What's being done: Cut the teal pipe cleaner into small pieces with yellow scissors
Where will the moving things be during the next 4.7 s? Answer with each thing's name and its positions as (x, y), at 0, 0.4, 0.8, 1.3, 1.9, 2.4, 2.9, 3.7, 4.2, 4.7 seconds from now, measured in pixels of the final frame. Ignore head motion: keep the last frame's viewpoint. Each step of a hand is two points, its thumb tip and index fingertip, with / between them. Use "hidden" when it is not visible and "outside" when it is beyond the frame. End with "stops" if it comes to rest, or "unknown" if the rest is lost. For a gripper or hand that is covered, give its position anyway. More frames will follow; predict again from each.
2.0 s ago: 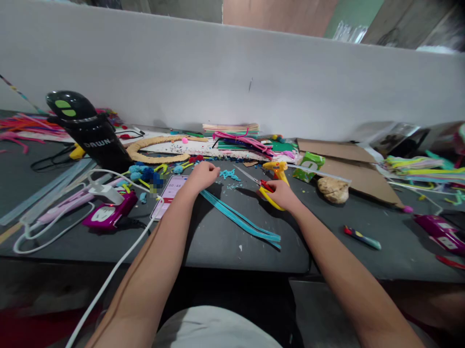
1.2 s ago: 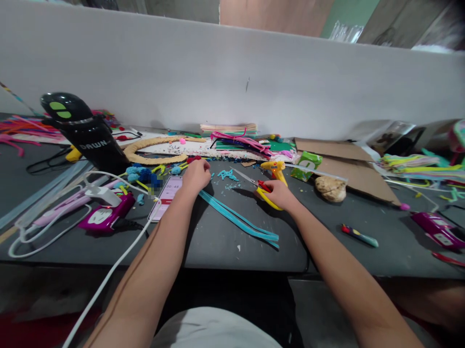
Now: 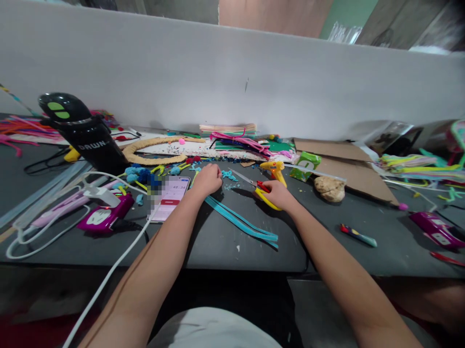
short teal pipe cleaner piece: hidden (222, 173) (224, 171) (220, 171) (211, 194) (219, 176) (225, 166) (228, 160) stops
left hand: (219, 175)/(220, 176) (221, 171)/(220, 173) (222, 167)/(220, 167) (219, 173)/(222, 170) (210, 198)/(210, 196) (219, 182)/(217, 181) (229, 167)/(224, 172) (229, 159)/(225, 165) (229, 159)/(226, 165) (232, 161)/(229, 166)

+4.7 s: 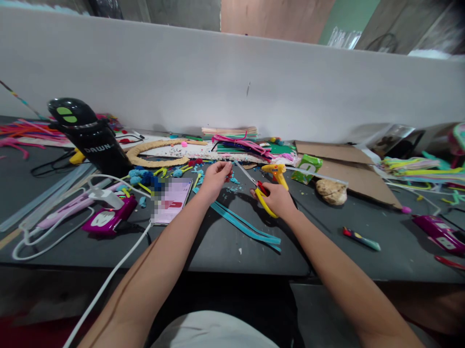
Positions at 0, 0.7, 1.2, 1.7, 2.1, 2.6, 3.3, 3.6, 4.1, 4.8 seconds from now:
left hand: (234, 163)/(231, 169) (236, 165)/(233, 170) (234, 164)/(231, 169) (225, 165)/(225, 170) stops

